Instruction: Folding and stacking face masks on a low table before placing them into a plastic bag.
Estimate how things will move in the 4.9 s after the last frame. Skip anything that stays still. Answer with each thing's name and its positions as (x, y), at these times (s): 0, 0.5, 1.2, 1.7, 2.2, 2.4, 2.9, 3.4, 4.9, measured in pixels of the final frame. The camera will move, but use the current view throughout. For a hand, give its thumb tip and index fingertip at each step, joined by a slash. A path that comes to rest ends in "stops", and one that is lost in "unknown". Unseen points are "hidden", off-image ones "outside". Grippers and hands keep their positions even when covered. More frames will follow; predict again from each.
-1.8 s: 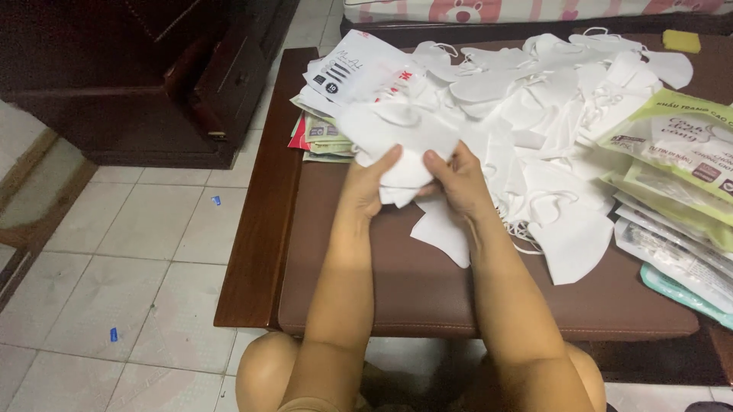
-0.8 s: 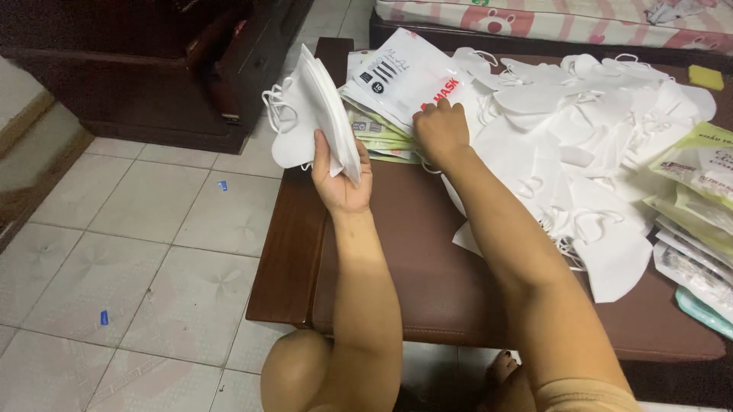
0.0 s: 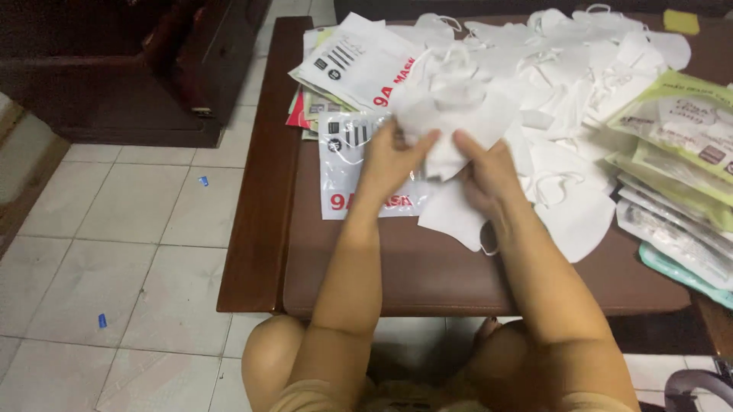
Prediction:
stack of white face masks: (456, 117) (478, 107) (472, 108) (465, 123) (470, 116) (476, 112) (480, 113) (481, 108) (411, 210)
white 9A MASK plastic bag: (364, 166) (363, 170) (367, 170) (357, 167) (378, 170) (387, 171) (396, 176) (385, 185) (363, 170)
left hand: (441, 137)/(419, 125) (422, 160)/(397, 127) (427, 165)/(418, 138) (402, 168)/(402, 160) (402, 142)/(407, 159) (410, 146)/(419, 151) (451, 167)/(426, 164) (428, 174)/(418, 171) (401, 172)/(397, 174)
right hand: (461, 137)/(468, 122) (485, 121)/(494, 110) (483, 120)/(492, 110) (477, 139)/(489, 106) (483, 130)/(500, 99) (488, 127)/(506, 99) (492, 129)/(510, 99) (495, 124)/(510, 98) (433, 203)/(410, 174)

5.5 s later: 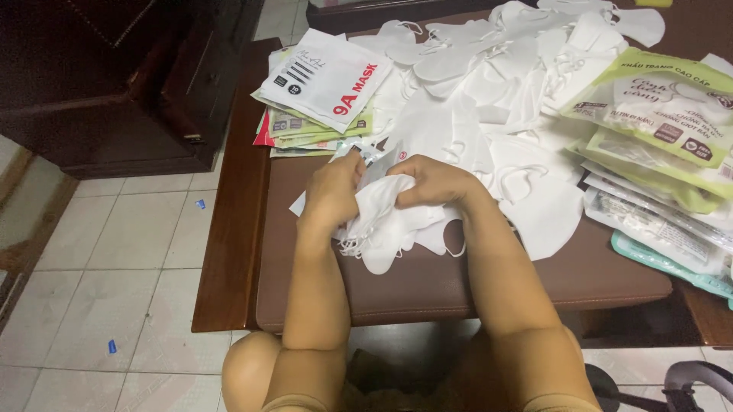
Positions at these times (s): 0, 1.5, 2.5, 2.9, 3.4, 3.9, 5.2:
stack of white face masks: (387, 217) (387, 147) (383, 155) (376, 169) (376, 162) (376, 183) hidden
white 9A MASK plastic bag: (346, 177) (320, 206) (307, 171) (292, 153) (302, 147) (306, 161) (327, 167)
left hand: (359, 193)/(358, 180) (348, 166)/(337, 136) (345, 163)/(341, 109) (344, 155)/(343, 112) (353, 157)/(361, 117) (356, 160)/(360, 116) (378, 168)/(396, 134)
right hand: (402, 207)/(386, 194) (409, 153)/(404, 140) (393, 162)/(388, 144) (373, 183)/(375, 180) (367, 174)/(369, 167) (373, 191)/(373, 185) (378, 193)/(386, 191)

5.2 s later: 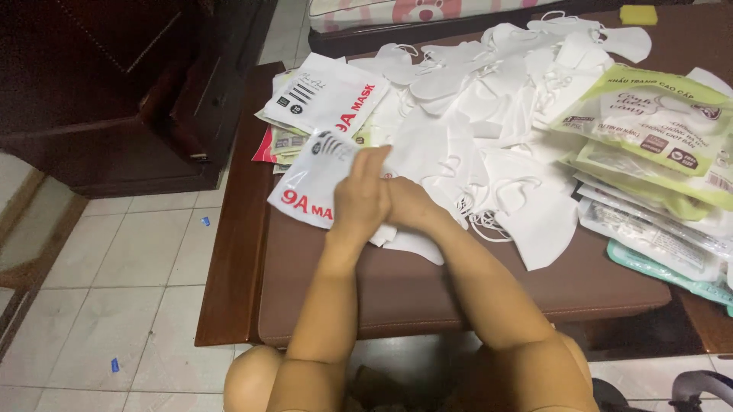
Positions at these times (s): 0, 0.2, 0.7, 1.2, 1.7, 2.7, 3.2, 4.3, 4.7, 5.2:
white 9A MASK plastic bag: (326, 181) (329, 178) (361, 161) (385, 121) (382, 104) (378, 119) (400, 129) (367, 154) (388, 118) (429, 95)
left hand: (374, 180)/(391, 148) (382, 186)/(401, 156) (415, 207)/(439, 181) (377, 164)/(365, 147) (388, 164)/(376, 158) (349, 155)/(289, 121) (378, 179)/(347, 125) (290, 147)/(302, 147) (362, 173)/(355, 158) (316, 150)/(316, 149)
right hand: (376, 205)/(384, 203) (377, 204)/(383, 201) (390, 201)/(393, 199) (397, 188)/(400, 186) (392, 170)/(396, 168) (431, 133)/(431, 134) (465, 127)/(460, 121) (408, 166)/(409, 150) (423, 142)/(427, 130) (448, 127)/(457, 118)

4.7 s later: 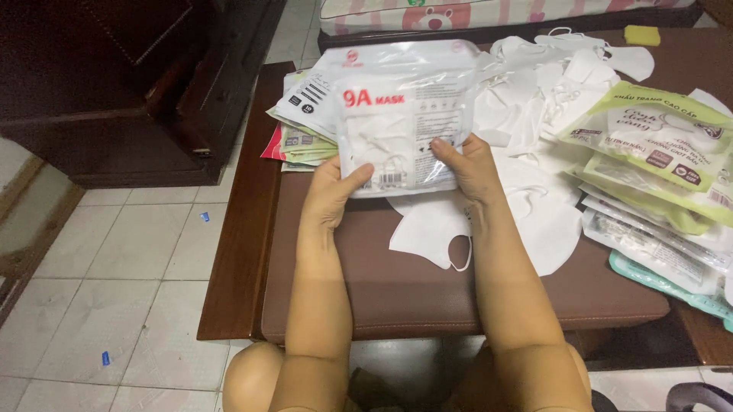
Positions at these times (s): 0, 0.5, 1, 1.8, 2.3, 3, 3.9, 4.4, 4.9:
white 9A MASK plastic bag: (403, 117) (445, 96) outside outside outside outside outside outside hidden
folded white face mask: (427, 232) (427, 232) (427, 232) (427, 232) (413, 233) (380, 178) (349, 162) (353, 172) (356, 168)
folded white face mask: hidden hidden hidden hidden hidden hidden (424, 145) (369, 165) (360, 165)
left hand: (373, 170)/(365, 155) (327, 145)/(326, 144) (327, 143)/(327, 141) (332, 143)/(334, 141) (324, 148)/(326, 145) (381, 172)/(362, 131) (329, 159)/(296, 117) (322, 139)/(336, 134) (354, 155)/(343, 148)
right hand: (435, 143)/(439, 132) (461, 130)/(470, 122) outside outside (420, 216)/(413, 180) (397, 161)/(404, 152) (450, 141)/(466, 121) (390, 173)/(395, 157) (451, 146)/(457, 131)

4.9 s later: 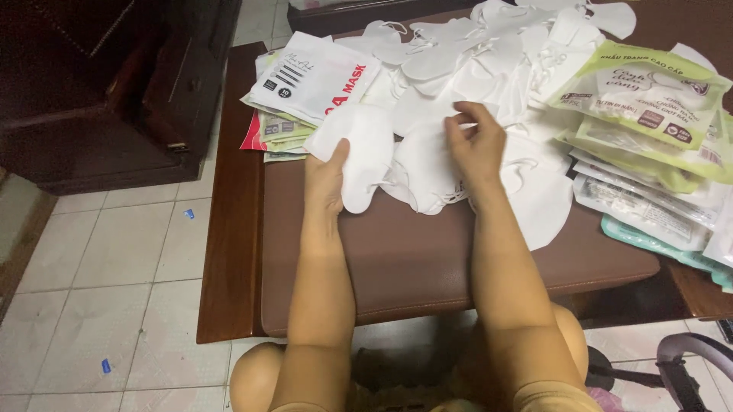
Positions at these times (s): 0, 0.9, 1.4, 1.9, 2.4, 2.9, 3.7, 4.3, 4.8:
folded white face mask: (353, 154) (355, 158) (369, 167) (352, 166) (350, 165) (373, 182) (369, 164) (341, 146) (344, 149)
folded white face mask: (433, 158) (440, 129) (377, 159) (354, 164) (351, 160) hidden hidden hidden hidden
folded white face mask: hidden hidden hidden (425, 160) (434, 99) (384, 156) (376, 143) (341, 134) (344, 137)
left hand: (348, 141)/(335, 134) (345, 144)/(329, 121) (365, 140)/(344, 117) (345, 142)/(297, 112) (341, 142)/(296, 110) (348, 129)/(334, 112) (361, 144)/(359, 129) (331, 143)/(326, 124) (334, 134)/(333, 124)
right hand: (448, 122)/(453, 106) (475, 103)/(479, 99) (423, 122)/(430, 121) (454, 148)/(459, 133) (473, 107)/(472, 108) (417, 139)/(418, 140) (423, 127)/(426, 120) (446, 159)/(463, 123) (453, 153)/(454, 142)

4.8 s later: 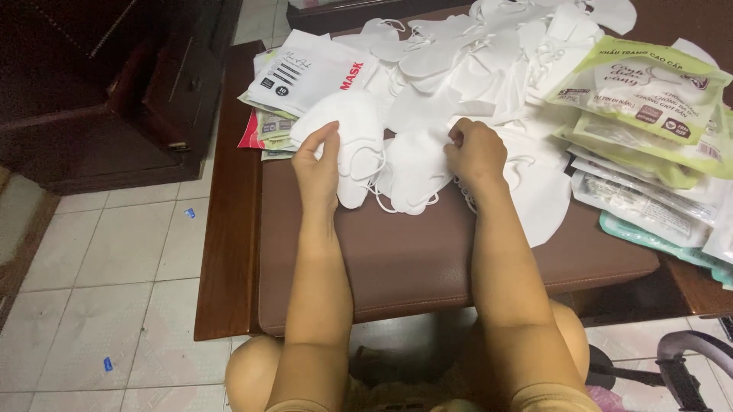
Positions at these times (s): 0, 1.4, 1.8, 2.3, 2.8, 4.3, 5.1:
folded white face mask: (344, 147) (348, 154) (341, 151) (349, 150) (337, 146) (344, 138) (318, 141)
folded white face mask: (418, 162) (350, 149) (342, 146) hidden hidden hidden hidden
folded white face mask: hidden (419, 159) (423, 125) (351, 138) (337, 137) hidden hidden
folded white face mask: hidden hidden hidden (420, 153) (417, 149) (345, 133) (317, 136)
folded white face mask: hidden hidden hidden hidden (409, 195) (399, 178) (402, 145)
left hand: (333, 132)/(333, 122) (338, 137)/(334, 133) (333, 137)/(329, 133) (326, 134)/(324, 130) (315, 129)/(307, 126) (319, 126)/(309, 118) (290, 132)/(281, 119)
right hand: (453, 150)/(454, 140) (447, 137)/(450, 129) (464, 108)/(466, 107) (441, 125)/(450, 114) (445, 142)/(450, 136) (381, 164)/(386, 130) (417, 134)/(421, 121)

